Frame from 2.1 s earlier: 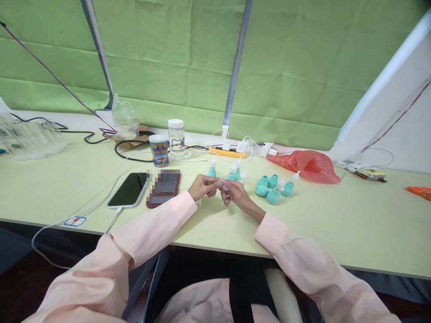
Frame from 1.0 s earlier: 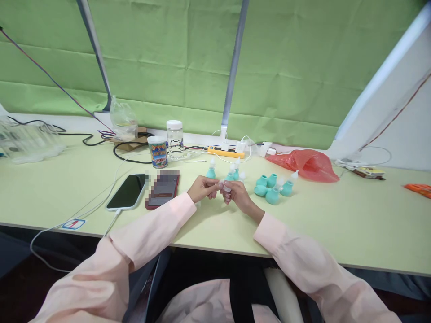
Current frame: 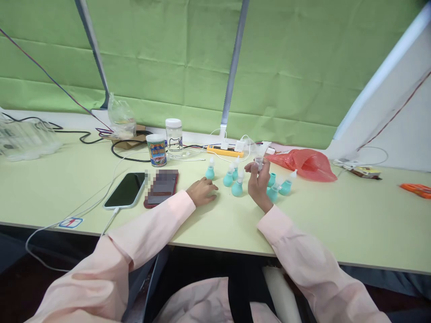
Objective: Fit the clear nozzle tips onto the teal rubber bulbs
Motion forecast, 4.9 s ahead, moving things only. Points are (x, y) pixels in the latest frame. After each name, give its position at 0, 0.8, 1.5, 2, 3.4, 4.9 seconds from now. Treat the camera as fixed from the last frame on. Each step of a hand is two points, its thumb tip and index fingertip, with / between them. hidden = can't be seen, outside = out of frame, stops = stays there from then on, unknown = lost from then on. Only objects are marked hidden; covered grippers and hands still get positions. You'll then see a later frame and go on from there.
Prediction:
teal rubber bulb: hidden hidden hidden (246, 189) (221, 183) (214, 191)
clear nozzle base: (259, 163) (251, 172) (257, 164) (246, 173) hidden (225, 182)
left hand: (215, 196)/(218, 190) (214, 196)/(217, 192) (216, 196)/(219, 191) (216, 196)/(218, 192) (219, 180)/(222, 184) (225, 189)/(227, 188)
right hand: (255, 165)/(255, 161) (249, 171)/(253, 171) (253, 165)/(255, 162) (244, 174)/(246, 172) unknown

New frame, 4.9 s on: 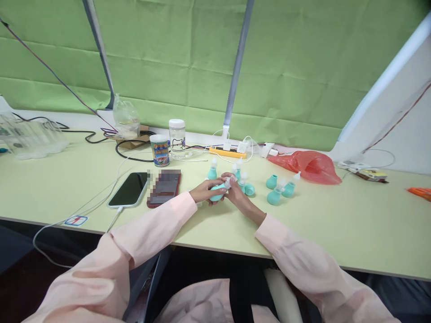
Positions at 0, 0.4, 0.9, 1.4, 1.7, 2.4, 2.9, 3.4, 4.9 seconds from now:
teal rubber bulb: (217, 192) (215, 193) (212, 192) (214, 191) (215, 190) (217, 187) (224, 189) (235, 195) (234, 203)
clear nozzle base: (228, 183) (227, 183) (227, 187) (226, 191) (226, 190) (228, 184) (235, 180) (226, 188) (222, 200)
left hand: (228, 190)/(229, 189) (225, 188)/(227, 188) (224, 194)/(222, 195) (225, 199)/(219, 200) (227, 198)/(218, 197) (226, 189)/(224, 186) (210, 180)/(215, 178) (209, 192)/(214, 188) (215, 203)/(215, 200)
right hand: (231, 178)/(223, 179) (227, 182)/(224, 177) (228, 188)/(226, 185) (225, 194)/(221, 189) (226, 191)/(223, 189) (227, 186)/(225, 185) (229, 186)/(235, 183) (226, 192)/(222, 189) (224, 205)/(220, 201)

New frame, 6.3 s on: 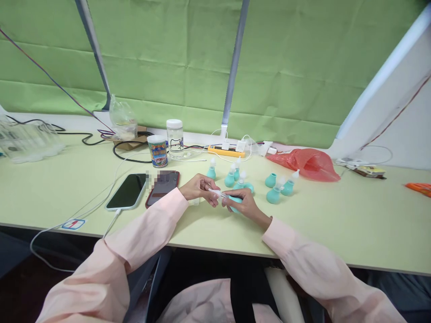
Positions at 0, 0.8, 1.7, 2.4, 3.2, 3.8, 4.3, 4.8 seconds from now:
teal rubber bulb: (236, 204) (259, 174) (256, 176) (253, 176) stops
clear nozzle base: (224, 196) (263, 160) (258, 169) stops
translucent nozzle tip: (218, 194) (264, 150) hidden (258, 165) stops
clear nozzle base: hidden hidden hidden hidden (201, 198) (201, 198) (220, 199) (220, 199)
left hand: (218, 197)/(218, 193) (207, 184)/(209, 181) (207, 186)/(210, 182) (205, 184)/(209, 181) (196, 193)/(201, 189) (213, 179)/(215, 174) (219, 201)/(220, 196) (218, 201)/(220, 196)
right hand: (224, 201)/(220, 200) (261, 165)/(264, 158) (256, 172)/(258, 167) (253, 177)/(260, 164) (230, 194)/(227, 195) (234, 195)/(230, 198) (229, 194)/(226, 196) (224, 198)/(220, 199)

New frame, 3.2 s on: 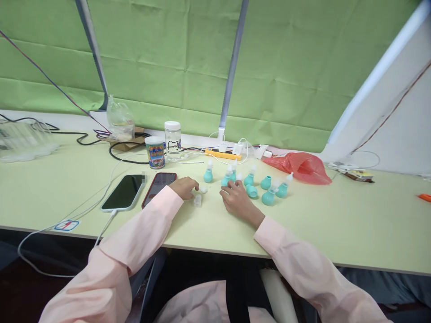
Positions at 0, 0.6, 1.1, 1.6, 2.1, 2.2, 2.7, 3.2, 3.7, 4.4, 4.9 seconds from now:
clear nozzle base: (198, 201) (198, 201) (216, 200) (217, 201) (217, 203) (217, 203) (218, 198) (218, 198) (219, 198) (214, 192) (216, 192)
left hand: (192, 195)/(198, 191) (209, 181)/(212, 176) (215, 203)/(216, 197) (215, 203)/(217, 198) (216, 202)/(217, 200) (217, 202)/(217, 201) (217, 196)/(216, 194) (217, 196)/(216, 193) (218, 196)/(219, 195) (215, 190)/(215, 188) (215, 194)/(216, 188)
right hand: (227, 196)/(224, 197) (230, 197)/(226, 200) (226, 195)/(223, 197) (220, 199)/(216, 201) (218, 202)/(217, 202) (218, 201)/(217, 201) (218, 202)/(216, 196) (218, 202)/(216, 196) (219, 202)/(217, 197) (252, 191)/(250, 187) (248, 195)/(246, 188)

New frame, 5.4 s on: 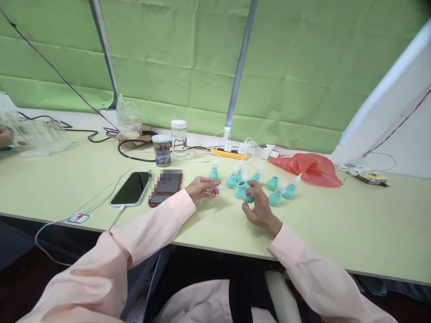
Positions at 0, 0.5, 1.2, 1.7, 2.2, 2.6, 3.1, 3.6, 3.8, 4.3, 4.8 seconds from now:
teal rubber bulb: (245, 191) (233, 201) (234, 203) (237, 202) (237, 205) (237, 205) (238, 202) (238, 201) (239, 201) stops
clear nozzle base: (220, 187) (223, 192) (224, 195) (224, 196) (225, 198) (225, 200) (224, 193) (229, 195) (229, 195) (227, 193) (227, 191)
left hand: (220, 184)/(221, 186) (222, 189)/(221, 190) (225, 193)/(221, 193) (227, 199)/(222, 197) (229, 204)/(224, 199) (228, 205)/(225, 201) (226, 195)/(226, 189) (205, 183)/(202, 181) (202, 188)/(201, 185) (218, 182)/(217, 183) (219, 185)/(219, 184)
right hand: (246, 201)/(246, 195) (238, 212)/(228, 202) (235, 207)/(229, 202) (238, 213)/(235, 200) (241, 212)/(235, 199) (241, 211)/(232, 199) (237, 200)/(233, 194) (237, 197)/(234, 194) (236, 198)/(233, 195) (234, 198)/(235, 193) (233, 199)/(235, 191)

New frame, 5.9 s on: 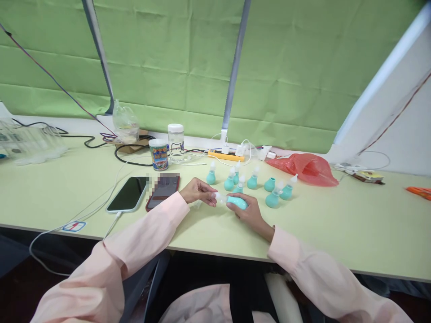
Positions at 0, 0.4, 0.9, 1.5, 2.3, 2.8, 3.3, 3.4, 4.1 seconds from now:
teal rubber bulb: (237, 203) (236, 201) (212, 180) (198, 184) (197, 183) (197, 183) (197, 183) (197, 183) hidden
clear nozzle base: (223, 198) (223, 195) (204, 169) (198, 175) stops
translucent nozzle tip: (218, 196) (218, 192) (200, 164) (198, 167) stops
clear nozzle base: (197, 204) (197, 204) (197, 204) (197, 204) (222, 209) (223, 205) (224, 202) (224, 200) (225, 193)
left hand: (216, 196)/(219, 195) (217, 192)/(219, 191) (203, 163)/(204, 163) (204, 169)/(202, 164) (213, 194)/(216, 194) (213, 194)/(217, 193) (213, 194)/(211, 195) (214, 195)/(212, 197) (221, 194)/(222, 190)
right hand: (229, 205)/(228, 198) (228, 201)/(227, 196) (228, 204)/(230, 193) (218, 211)/(213, 198) (219, 215)/(217, 206) (225, 211)/(219, 201) (225, 207)/(221, 198) (225, 205)/(222, 196) (226, 199)/(226, 188)

